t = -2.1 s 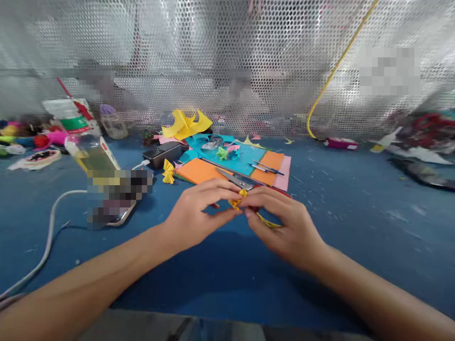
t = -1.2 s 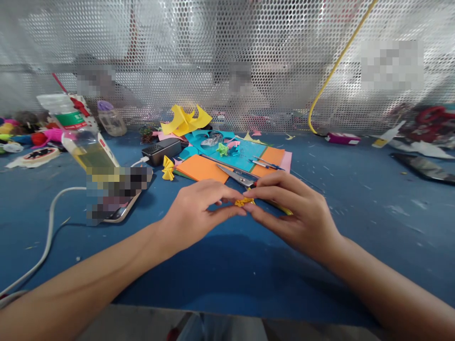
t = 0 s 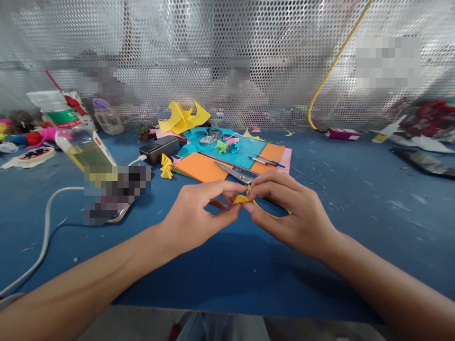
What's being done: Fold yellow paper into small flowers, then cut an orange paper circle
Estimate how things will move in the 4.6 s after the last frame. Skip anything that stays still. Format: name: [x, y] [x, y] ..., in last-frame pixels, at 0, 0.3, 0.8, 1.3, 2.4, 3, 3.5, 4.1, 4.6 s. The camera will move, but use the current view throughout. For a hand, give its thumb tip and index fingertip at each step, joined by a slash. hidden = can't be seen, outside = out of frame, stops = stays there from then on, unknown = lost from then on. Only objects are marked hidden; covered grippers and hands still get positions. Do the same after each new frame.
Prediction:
folded yellow paper petal: [241, 200] [239, 198] [240, 195] [243, 194] [235, 196] [238, 196] [243, 206] [244, 215] [244, 195]
left hand: [239, 207]/[247, 190] [237, 205]/[245, 192] [234, 203]/[240, 181] [238, 201]/[240, 189] [231, 197]/[235, 201] [234, 199]/[242, 199] [244, 206]/[238, 205] [246, 219]/[237, 205] [245, 213]/[235, 196]
right hand: [248, 201]/[250, 203] [247, 199]/[245, 201] [246, 194]/[247, 198] [245, 197]/[248, 200] [244, 201]/[242, 201] [246, 199]/[243, 200] [250, 202]/[244, 206] [248, 213]/[245, 218] [251, 195]/[248, 198]

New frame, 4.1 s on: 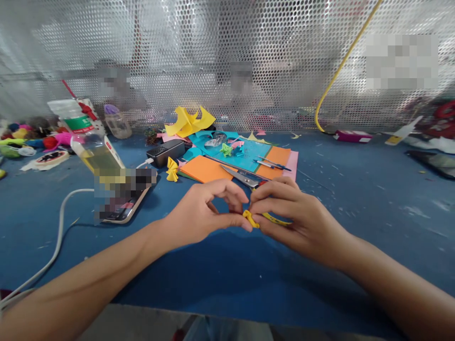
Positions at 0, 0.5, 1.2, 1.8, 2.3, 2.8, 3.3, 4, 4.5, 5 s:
folded yellow paper petal: [250, 219] [251, 198] [247, 202] [245, 204] [244, 202] [237, 207] [231, 212] stops
left hand: [252, 223]/[243, 208] [251, 217]/[241, 199] [244, 209]/[243, 208] [250, 218]/[240, 212] [249, 218]/[245, 198] [239, 197]/[241, 202] [219, 182]/[231, 196] [185, 127]/[194, 134] [148, 140]/[158, 130] [136, 128]/[153, 112]
right hand: [254, 217]/[251, 221] [257, 198]/[254, 202] [252, 207]/[249, 212] [250, 210]/[246, 215] [247, 207]/[244, 206] [240, 206]/[239, 209] [233, 212]/[233, 216] [226, 209]/[226, 192] [99, 329]/[147, 240] outside/[104, 330]

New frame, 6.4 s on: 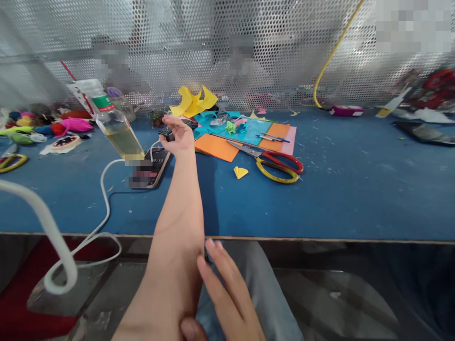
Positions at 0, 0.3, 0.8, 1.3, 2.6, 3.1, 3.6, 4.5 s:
left hand: [160, 131]/[169, 120] [159, 135]/[167, 121] [184, 117]/[186, 118] [184, 115]/[187, 113] unknown
right hand: [188, 313]/[199, 256] [179, 262]/[193, 211] [156, 316]/[146, 272] [197, 211]/[171, 196] [324, 120]/[333, 119] unknown

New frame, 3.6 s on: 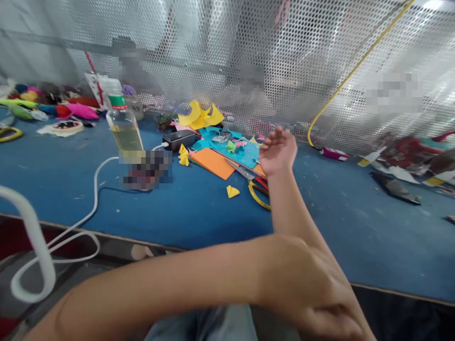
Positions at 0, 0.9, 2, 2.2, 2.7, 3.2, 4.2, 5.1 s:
folded yellow paper petal: [232, 191] [232, 191] [235, 171] [236, 170] [237, 174] [238, 169] [236, 178] [234, 182]
folded yellow paper petal: [184, 161] [184, 161] [223, 163] [221, 173] [223, 172] [224, 168] [228, 174] [229, 177]
small folded yellow paper cone: [183, 156] [183, 156] [216, 161] [223, 162] [224, 161] stops
left hand: [367, 337]/[346, 315] [212, 171]/[210, 171] [227, 153]/[225, 162] [224, 164]/[222, 172] [224, 166]/[222, 170] [224, 167]/[225, 167] [227, 172]/[225, 171] [229, 175]/[229, 181]
right hand: [286, 133]/[282, 131] [226, 205]/[221, 192] [236, 163]/[234, 156] [237, 163]/[237, 155] [237, 166]/[239, 157] [240, 161]/[242, 154] [235, 166]/[235, 162] [231, 171]/[230, 170]

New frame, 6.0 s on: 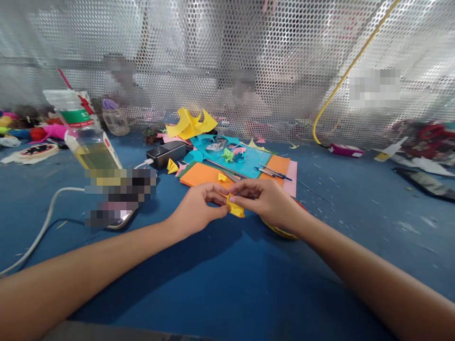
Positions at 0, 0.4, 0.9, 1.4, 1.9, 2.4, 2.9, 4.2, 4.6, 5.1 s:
folded yellow paper petal: [237, 210] [238, 217] [239, 220] [237, 217] [238, 219] [238, 209] [237, 210] [240, 205] [239, 202] [231, 193]
folded yellow paper petal: [231, 204] [233, 212] [235, 216] [234, 213] [235, 215] [231, 201] [231, 203] [233, 199] [232, 196] [225, 191]
left hand: [230, 210]/[229, 197] [228, 213]/[230, 194] [230, 215]/[232, 195] [232, 211]/[230, 197] [232, 210]/[231, 198] [233, 200]/[231, 198] [235, 202]/[230, 199] [230, 192]/[230, 193] [229, 193]/[226, 191] [225, 196]/[225, 185]

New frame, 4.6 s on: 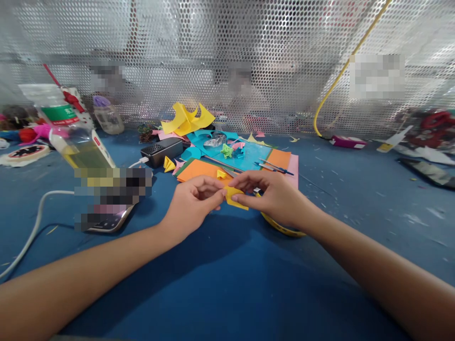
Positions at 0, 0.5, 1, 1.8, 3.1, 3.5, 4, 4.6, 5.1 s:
folded yellow paper petal: [239, 201] [230, 191] [230, 196] [237, 201] [240, 198] [237, 207] [237, 208] [237, 206] [235, 205]
left hand: [228, 191]/[224, 189] [223, 194]/[224, 183] [224, 198]/[226, 186] [231, 197]/[226, 194] [231, 193]/[231, 198] [227, 193]/[227, 196] [228, 197]/[227, 199] [230, 194]/[231, 196] [228, 193]/[230, 193]
right hand: [232, 196]/[228, 189] [235, 194]/[225, 187] [235, 197]/[222, 187] [231, 193]/[228, 189] [234, 185]/[232, 191] [232, 192]/[227, 195] [232, 193]/[227, 200] stops

